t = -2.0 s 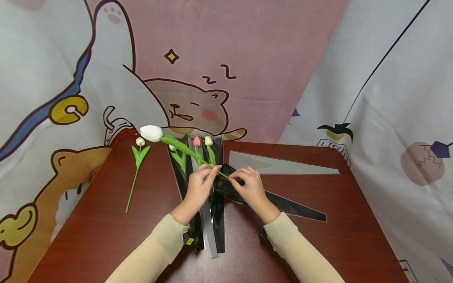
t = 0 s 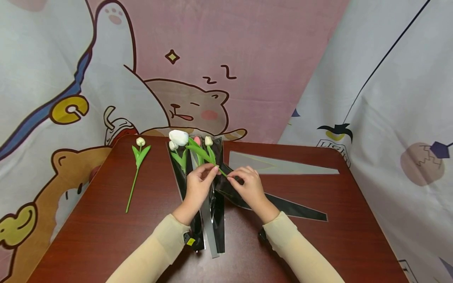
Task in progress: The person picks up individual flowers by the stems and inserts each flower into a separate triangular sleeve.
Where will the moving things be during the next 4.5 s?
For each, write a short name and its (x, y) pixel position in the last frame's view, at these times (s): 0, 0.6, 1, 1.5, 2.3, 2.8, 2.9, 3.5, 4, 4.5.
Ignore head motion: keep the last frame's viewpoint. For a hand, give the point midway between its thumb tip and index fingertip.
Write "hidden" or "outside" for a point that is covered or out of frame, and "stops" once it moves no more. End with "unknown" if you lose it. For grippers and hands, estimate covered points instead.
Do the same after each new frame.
white and blue tulip: (207, 156) (212, 161) (212, 160) (219, 167) (218, 168) (220, 163) (220, 163) (222, 167) (224, 168) (225, 170)
left hand: (220, 168) (223, 170) (221, 169) (223, 172) (207, 162) (204, 154) (204, 154) (209, 158) (213, 160) (216, 162)
right hand: (230, 178) (230, 177) (229, 176) (230, 174) (233, 170) (233, 170) (233, 170) (232, 170) stops

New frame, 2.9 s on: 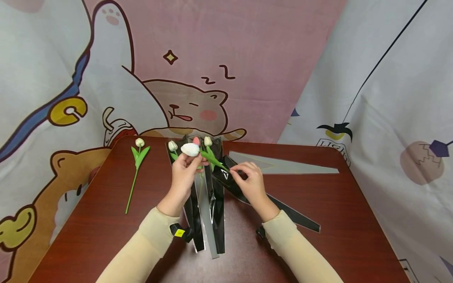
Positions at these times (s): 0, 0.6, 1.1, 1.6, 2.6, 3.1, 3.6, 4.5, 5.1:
white and blue tulip: (219, 164) (221, 168) (223, 169) (224, 170) (224, 170) (228, 170) (228, 170) (227, 172) (225, 172)
black triangular sleeve: (261, 198) (261, 198) (262, 197) (262, 195) (261, 192) (264, 191) (264, 192) (265, 189) (265, 187)
left hand: (203, 155) (208, 158) (212, 160) (215, 162) (217, 166) (206, 162) (206, 159) (217, 166) (221, 168)
right hand: (232, 171) (231, 170) (229, 170) (228, 169) (227, 167) (232, 165) (230, 165) (227, 164) (225, 164)

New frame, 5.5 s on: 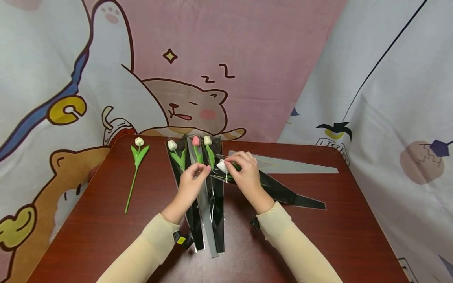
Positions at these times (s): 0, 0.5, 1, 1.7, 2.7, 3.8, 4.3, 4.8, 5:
white and blue tulip: (226, 171) (227, 170) (239, 170) (229, 168) (182, 159) (174, 171) (171, 159) (172, 155) (172, 153)
black triangular sleeve: (265, 186) (264, 184) (255, 179) (238, 177) (189, 181) (183, 193) (181, 192) stops
left hand: (213, 170) (220, 176) (217, 168) (219, 168) (165, 138) (161, 159) (172, 156) (175, 153) (173, 152)
right hand: (227, 162) (226, 160) (244, 156) (248, 168) (198, 169) (187, 176) (184, 174) stops

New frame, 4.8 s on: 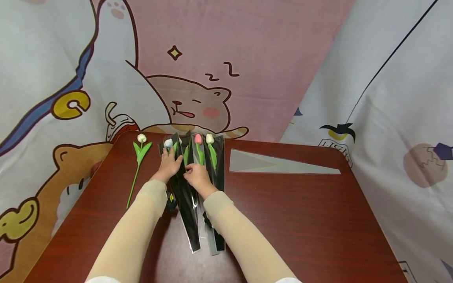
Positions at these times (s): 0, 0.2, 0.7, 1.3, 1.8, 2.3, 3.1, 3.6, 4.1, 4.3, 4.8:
white and blue tulip: (174, 153) (174, 150) (172, 150) (171, 151) (173, 164) stops
gray translucent triangular sleeve: (276, 164) (276, 164) (276, 164) (276, 164) (276, 164) (276, 164) (278, 164) (279, 167) (283, 172) (283, 173) (285, 177)
left hand: (177, 151) (176, 149) (176, 152) (177, 149) (202, 162) (237, 170) (236, 162) (234, 163) (234, 161) (237, 163) (242, 172)
right hand: (186, 171) (187, 169) (186, 169) (205, 168) (253, 174) (265, 167) (248, 162) (248, 165) (253, 168) (252, 170) (244, 175)

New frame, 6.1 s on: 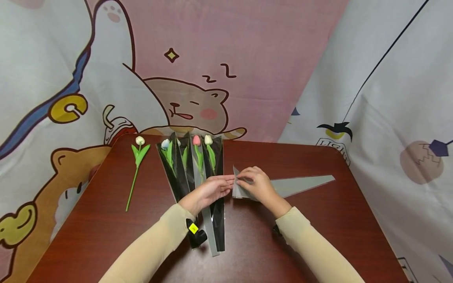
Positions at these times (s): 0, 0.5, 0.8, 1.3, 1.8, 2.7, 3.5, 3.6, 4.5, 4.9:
gray translucent triangular sleeve: (279, 187) (278, 190) (278, 192) (278, 197) (277, 197) (276, 195) (281, 196) stops
left hand: (235, 180) (235, 178) (235, 179) (230, 180) (225, 181) (226, 180) (172, 168) (159, 168) (132, 188) (141, 184)

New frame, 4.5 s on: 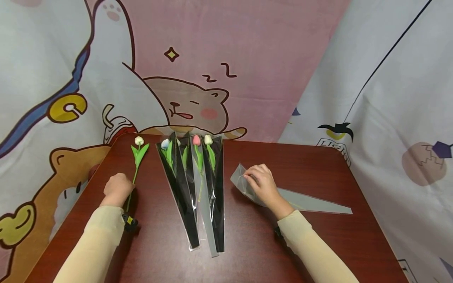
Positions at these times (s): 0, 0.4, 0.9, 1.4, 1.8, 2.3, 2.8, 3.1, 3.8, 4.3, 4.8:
cream white tulip: (137, 168) (139, 164) (149, 140) (151, 141) (148, 142) (170, 144) (179, 148) (183, 151) (191, 154) (191, 151) (196, 149)
gray translucent triangular sleeve: (284, 197) (283, 197) (281, 197) (280, 197) (277, 198) (273, 198) (271, 198) (271, 198) (268, 200) (269, 204) (270, 206)
left hand: (131, 188) (141, 184) (160, 168) (171, 164) (180, 159) (200, 160) (207, 164) (209, 166) (217, 169) (213, 162) (210, 160)
right hand: (246, 177) (245, 177) (243, 177) (241, 177) (238, 177) (233, 175) (232, 173) (231, 173) (227, 172) (229, 171) (230, 169)

